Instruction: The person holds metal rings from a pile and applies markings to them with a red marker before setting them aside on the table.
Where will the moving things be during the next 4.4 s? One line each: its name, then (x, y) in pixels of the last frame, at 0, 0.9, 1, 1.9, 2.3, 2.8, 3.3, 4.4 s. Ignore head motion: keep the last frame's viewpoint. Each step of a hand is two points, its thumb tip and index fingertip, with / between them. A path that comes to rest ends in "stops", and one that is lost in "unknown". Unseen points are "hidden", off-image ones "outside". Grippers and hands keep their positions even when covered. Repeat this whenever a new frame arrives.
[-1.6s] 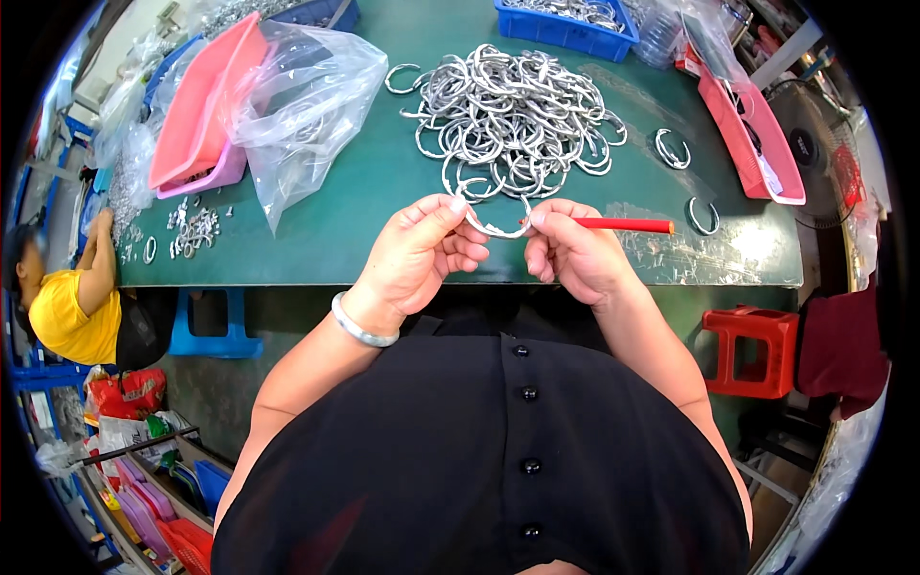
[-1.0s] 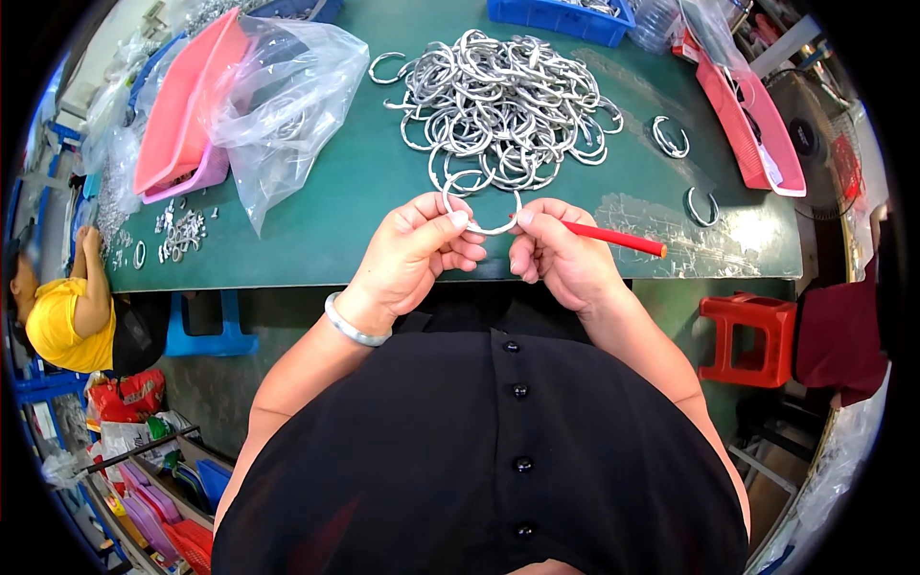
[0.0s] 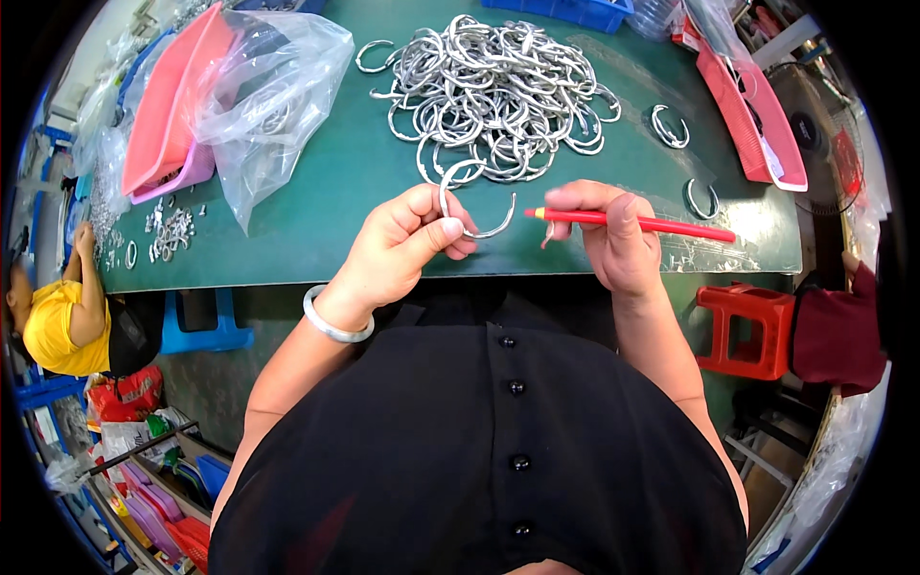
red marker pencil: (630, 223) (616, 239) (615, 236) (605, 266) (581, 297) (591, 297) (602, 285) (570, 249)
open silver metal ring: (477, 200) (486, 217) (488, 221) (485, 224) (464, 229) (468, 226) (472, 222) (485, 275)
left hand: (456, 217)/(462, 221) (466, 229)/(466, 235) (466, 229)/(466, 235) (455, 235)/(464, 229) (462, 235)/(474, 210) (465, 230)/(482, 211) (469, 229)/(493, 218) (490, 272)/(510, 288)
right hand: (619, 196)/(555, 180) (530, 230)/(545, 233) (532, 227)/(545, 231) (536, 231)/(535, 213) (518, 249)/(523, 236) (521, 247)/(529, 233) (517, 244)/(519, 235) (495, 228)/(492, 221)

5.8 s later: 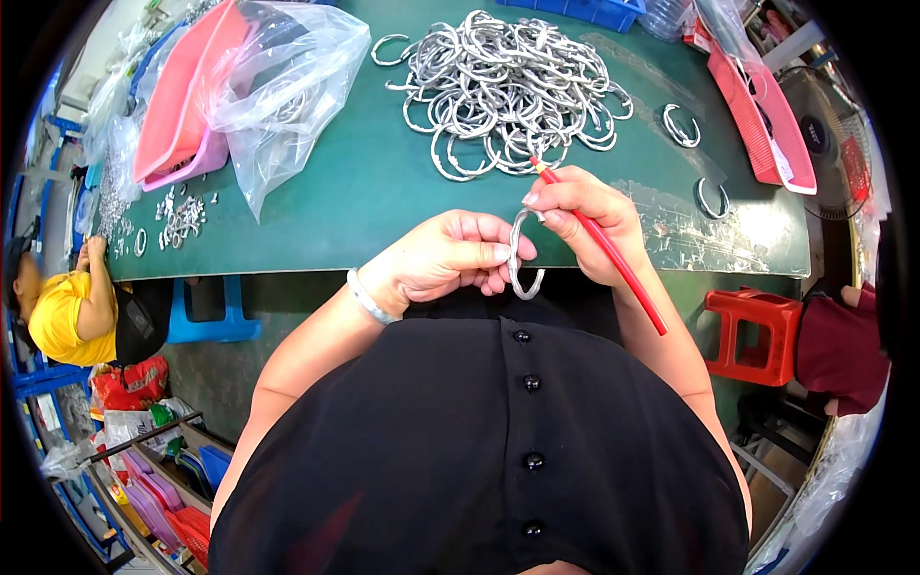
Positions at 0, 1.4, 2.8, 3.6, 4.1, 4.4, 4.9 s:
red marker pencil: (604, 241) (604, 251) (689, 254) (651, 147) (573, 82) (583, 71) (585, 45)
open silver metal ring: (528, 254) (502, 219) (628, 203) (723, 204) stops
left hand: (508, 246)/(527, 253) (482, 200)/(509, 204) (591, 210)/(598, 210) (484, 214)/(494, 210) (442, 221)/(453, 217) stops
right hand: (541, 212)/(536, 203) (546, 215)/(550, 202) (649, 214)/(666, 182) (626, 106)/(631, 97) (573, 61)/(568, 47) (580, 51)/(571, 28) (589, 25)/(578, 12)

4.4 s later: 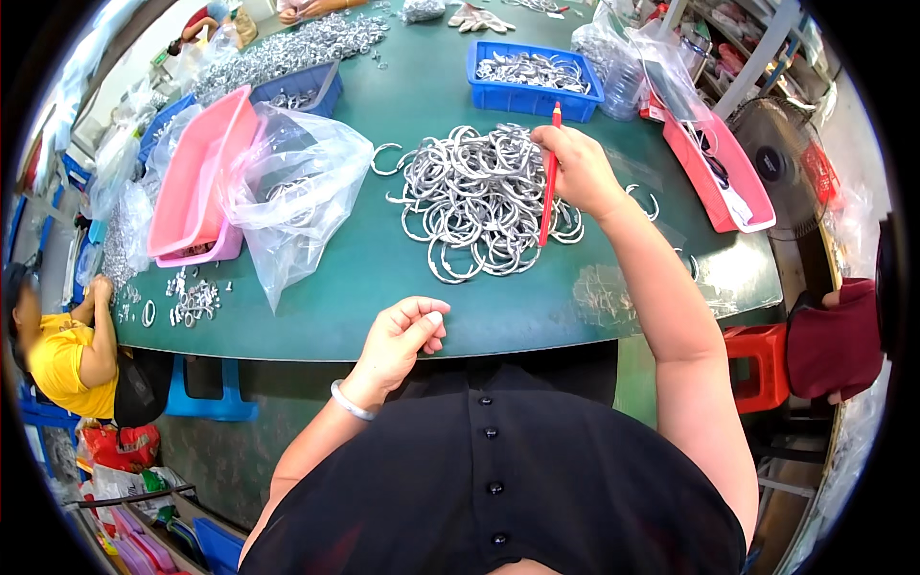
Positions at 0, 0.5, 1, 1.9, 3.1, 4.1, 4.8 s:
red marker pencil: (551, 175) (552, 148) (596, 114) (505, 316) (578, 305) (572, 321) (563, 335)
open silver metal ring: hidden (549, 137) (575, 130) (476, 268) (483, 277) (500, 290) (482, 289)
left hand: (437, 316)/(448, 310) (439, 314)/(448, 311) (443, 310)/(452, 308) (469, 275)/(476, 266) (448, 268)/(460, 272) (472, 306)/(475, 293) (449, 289)/(458, 270)
right hand: (547, 157)/(538, 137) (554, 129)/(544, 117) (576, 119)/(563, 112) (497, 286)/(488, 273) (519, 282)/(516, 273) (527, 288)/(523, 278) (526, 300)/(527, 288)

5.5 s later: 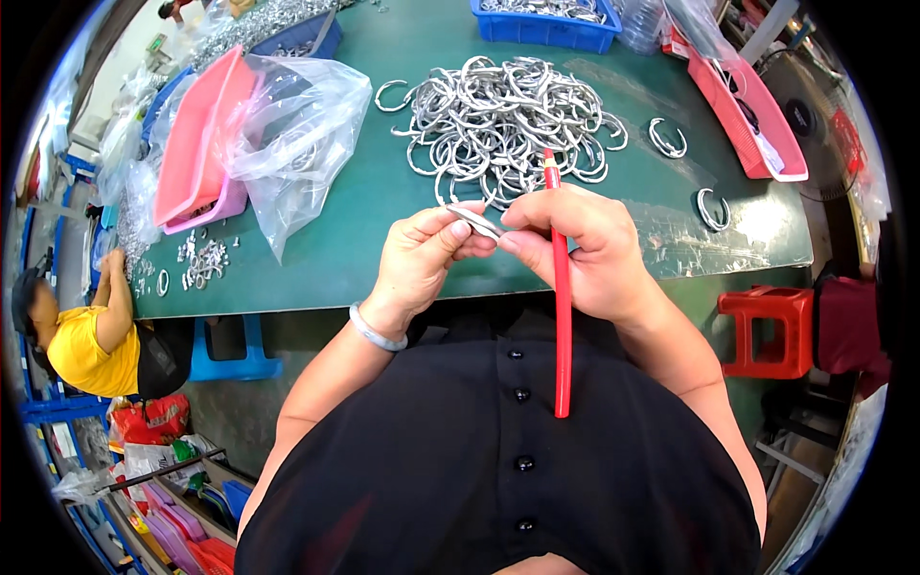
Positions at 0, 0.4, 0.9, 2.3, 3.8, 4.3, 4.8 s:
red marker pencil: (562, 277) (609, 218) (605, 205) (595, 250) (586, 252) (589, 253) (596, 248)
open silver metal ring: (476, 223) (498, 198) (492, 198) (479, 203) (481, 204) (479, 209) (485, 217)
right hand: (513, 241)/(516, 219) (536, 182)/(538, 186) (539, 181)/(538, 192) (523, 217)/(527, 218) (520, 224)/(521, 221) (522, 221)/(521, 221) (526, 216)/(521, 220)

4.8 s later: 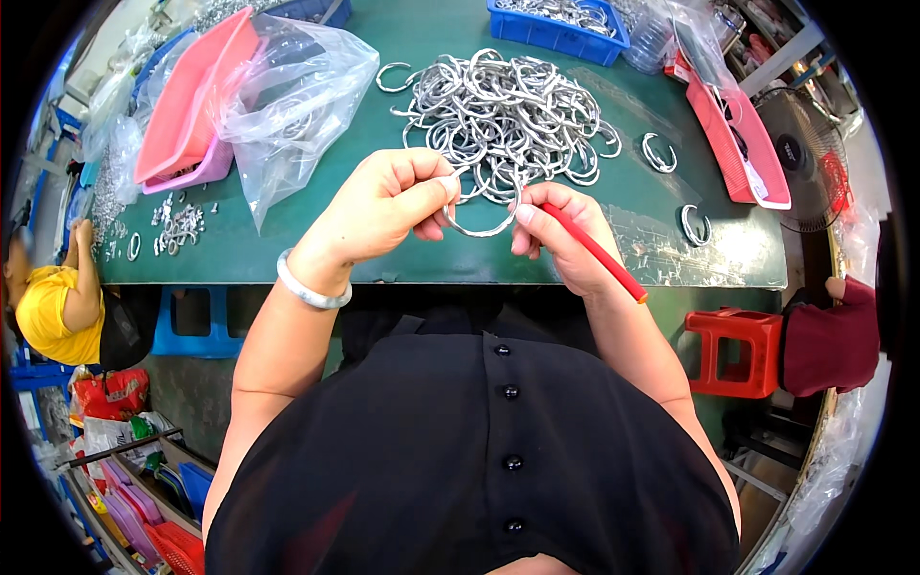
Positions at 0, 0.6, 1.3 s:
red marker pencil: (586, 246) (598, 246) (606, 253)
left hand: (455, 182)/(455, 203) (478, 208)/(491, 207) (458, 198)/(472, 214)

